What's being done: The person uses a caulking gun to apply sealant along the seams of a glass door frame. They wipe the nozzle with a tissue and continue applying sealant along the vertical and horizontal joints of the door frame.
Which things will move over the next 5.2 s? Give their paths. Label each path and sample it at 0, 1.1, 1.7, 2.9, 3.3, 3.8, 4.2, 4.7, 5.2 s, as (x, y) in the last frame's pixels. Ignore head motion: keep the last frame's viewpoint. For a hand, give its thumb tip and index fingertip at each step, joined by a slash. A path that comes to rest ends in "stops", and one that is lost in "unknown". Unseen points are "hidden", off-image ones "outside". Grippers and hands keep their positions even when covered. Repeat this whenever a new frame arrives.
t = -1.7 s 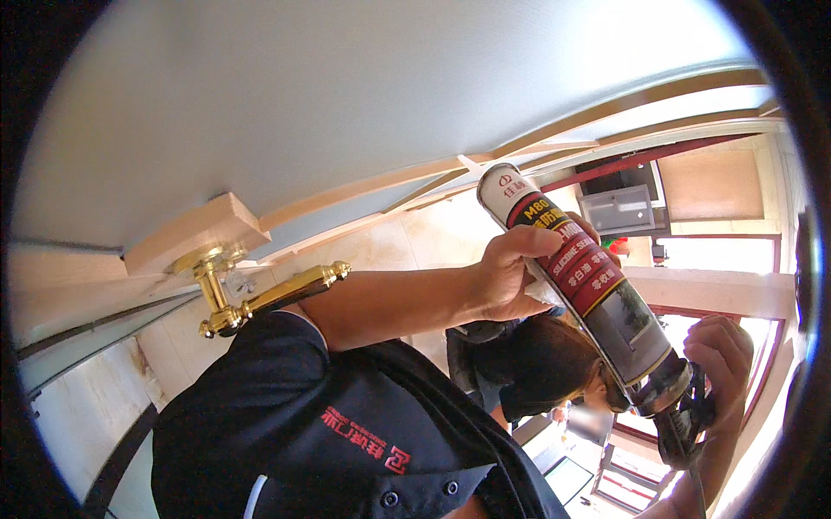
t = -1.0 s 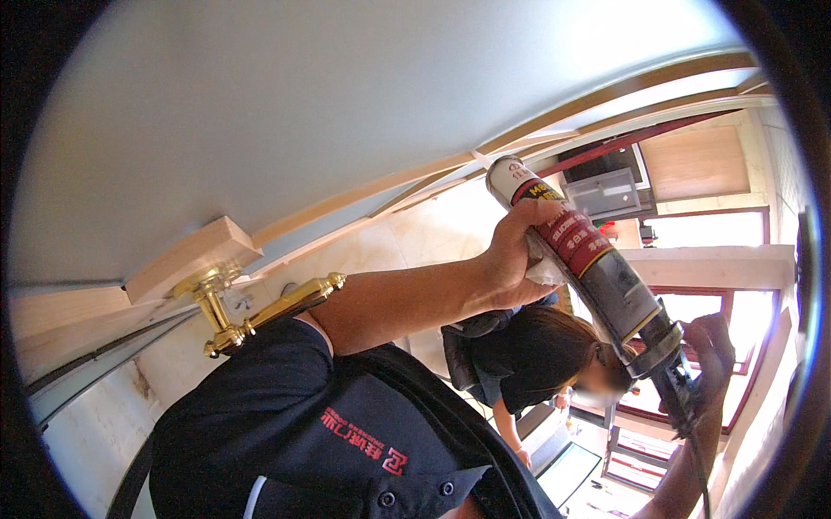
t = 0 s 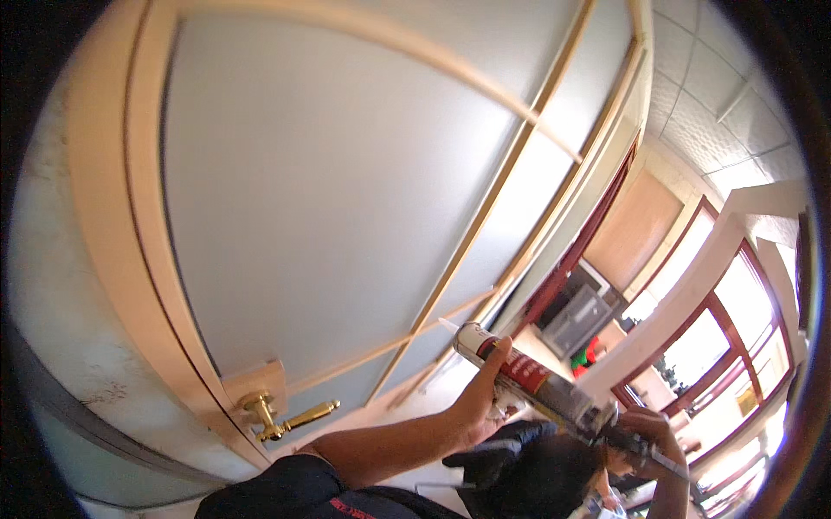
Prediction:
caulking gun with sealant cartridge: (552, 393) (420, 404) (366, 399) (358, 391) (385, 378) (396, 375) (419, 371) (445, 354) (431, 363)
left hand: (500, 342)/(519, 362) (379, 299)/(407, 291) (287, 241)/(346, 267) (311, 258)/(353, 270) (368, 244)/(392, 268) (399, 232)/(411, 269) (439, 247)/(425, 262) (469, 240)/(456, 256) (469, 241)/(463, 266)
right hand: (611, 457)/(611, 422) (499, 454)/(511, 396) (461, 446)/(474, 394) (456, 430)/(474, 399) (465, 430)/(488, 400) (462, 436)/(488, 415) (458, 448)/(490, 420) (456, 444)/(498, 411) (418, 495)/(462, 438)

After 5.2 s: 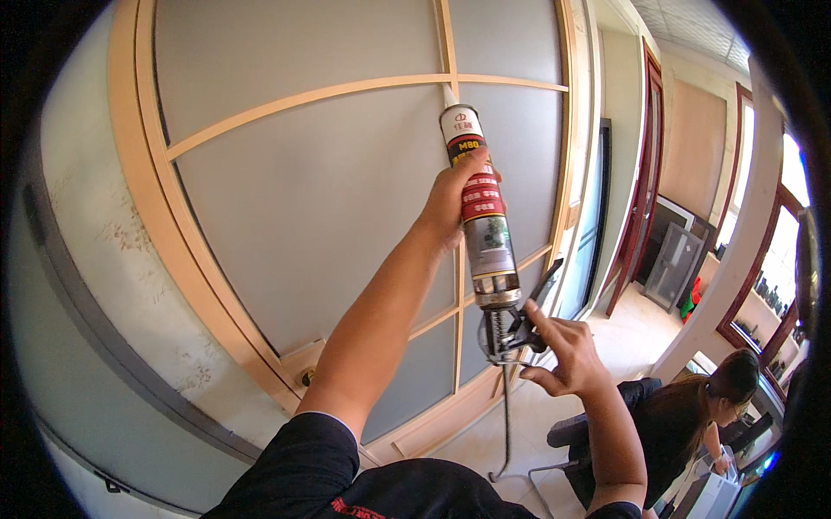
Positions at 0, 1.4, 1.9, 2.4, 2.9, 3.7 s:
caulking gun with sealant cartridge: (487, 234) (561, 216) (550, 203) (545, 202) (554, 202) (591, 190)
left hand: (477, 148)/(490, 172) (548, 145)/(548, 166) (532, 134)/(537, 156) (528, 135)/(534, 154) (541, 135)/(546, 155) (579, 135)/(586, 152)
right hand: (514, 373)/(533, 297) (600, 285)/(590, 242) (597, 266)/(587, 225) (593, 263)/(590, 226) (598, 259)/(602, 231) (627, 242)/(632, 218)

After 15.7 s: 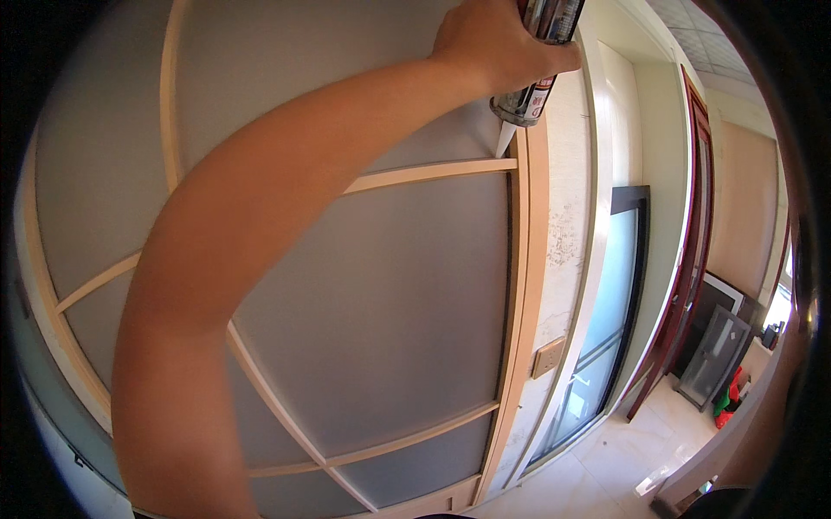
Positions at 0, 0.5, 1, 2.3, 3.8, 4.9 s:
caulking gun with sealant cartridge: (548, 26) (518, 27) (576, 12) outside outside outside
left hand: (577, 50)/(543, 45) (553, 36)/(524, 35) (620, 87)/(589, 89) outside/(173, 514) outside unknown

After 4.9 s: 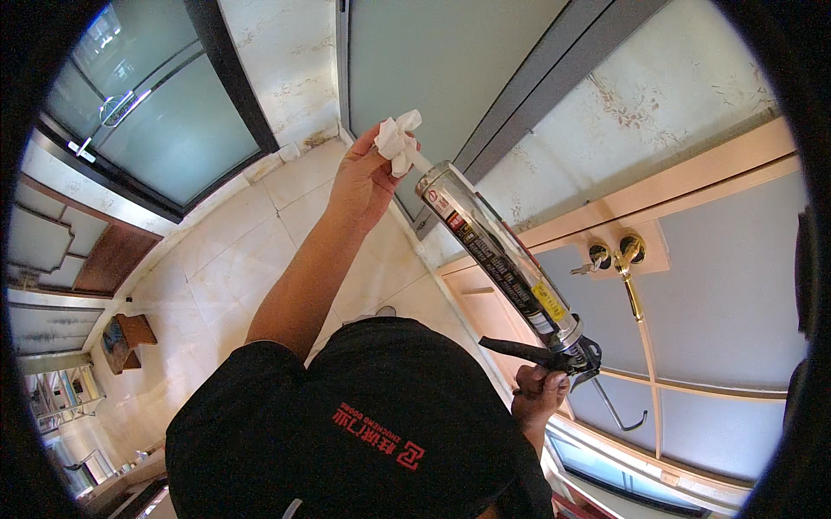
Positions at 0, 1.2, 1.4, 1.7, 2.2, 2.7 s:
caulking gun with sealant cartridge: (519, 279) (496, 303) (496, 307) (528, 312) (517, 299) (498, 292)
crumpled white tissue: (397, 140) (394, 150) (401, 155) (422, 170) (445, 162) (439, 155)
left hand: (388, 142)/(391, 119) (387, 148)/(406, 133) (397, 154)/(419, 144) (414, 175)/(426, 159) (431, 163)/(438, 153) (423, 159)/(437, 151)
right hand: (562, 374)/(544, 377) (533, 389)/(534, 369) (530, 395)/(530, 377) (547, 404)/(549, 383) (543, 394)/(550, 377) (518, 382)/(517, 376)

